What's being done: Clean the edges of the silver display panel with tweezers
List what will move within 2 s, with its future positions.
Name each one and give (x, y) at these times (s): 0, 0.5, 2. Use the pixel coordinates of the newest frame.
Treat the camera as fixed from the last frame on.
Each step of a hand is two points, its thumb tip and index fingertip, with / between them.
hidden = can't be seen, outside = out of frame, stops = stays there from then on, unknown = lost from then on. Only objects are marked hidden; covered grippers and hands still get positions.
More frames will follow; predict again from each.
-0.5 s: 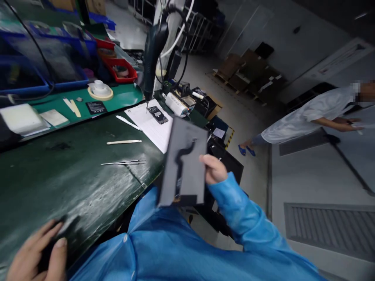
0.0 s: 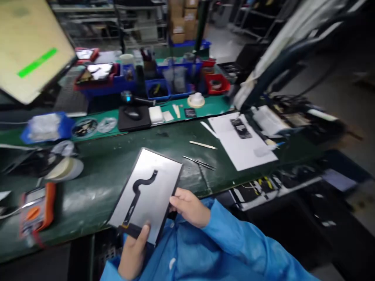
silver display panel with black ribbon cable: (146, 195) (154, 198) (150, 204)
right hand: (169, 200)/(160, 201) (175, 205)/(168, 200) (174, 207)/(165, 208)

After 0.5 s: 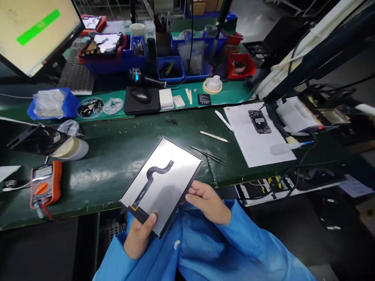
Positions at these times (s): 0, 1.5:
right hand: (184, 195)/(176, 189) (184, 198)/(173, 198)

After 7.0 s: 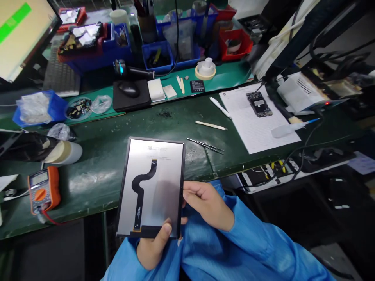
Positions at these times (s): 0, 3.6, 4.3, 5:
silver display panel with black ribbon cable: (151, 188) (155, 207) (156, 200) (156, 197)
left hand: (170, 222)/(180, 221) (176, 233)/(178, 226) (175, 228)/(178, 224) (174, 226)/(179, 221)
right hand: (180, 193)/(177, 204) (188, 196)/(187, 203) (186, 192)/(185, 201) (185, 191)/(184, 200)

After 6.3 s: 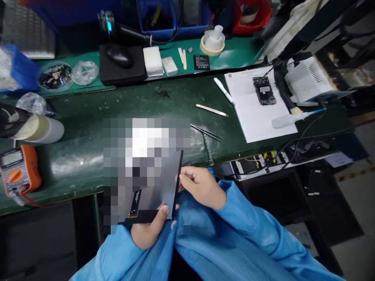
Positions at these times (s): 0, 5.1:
metal tweezers: (207, 132) (179, 172)
right hand: (180, 177)/(179, 187) (184, 176)/(176, 169)

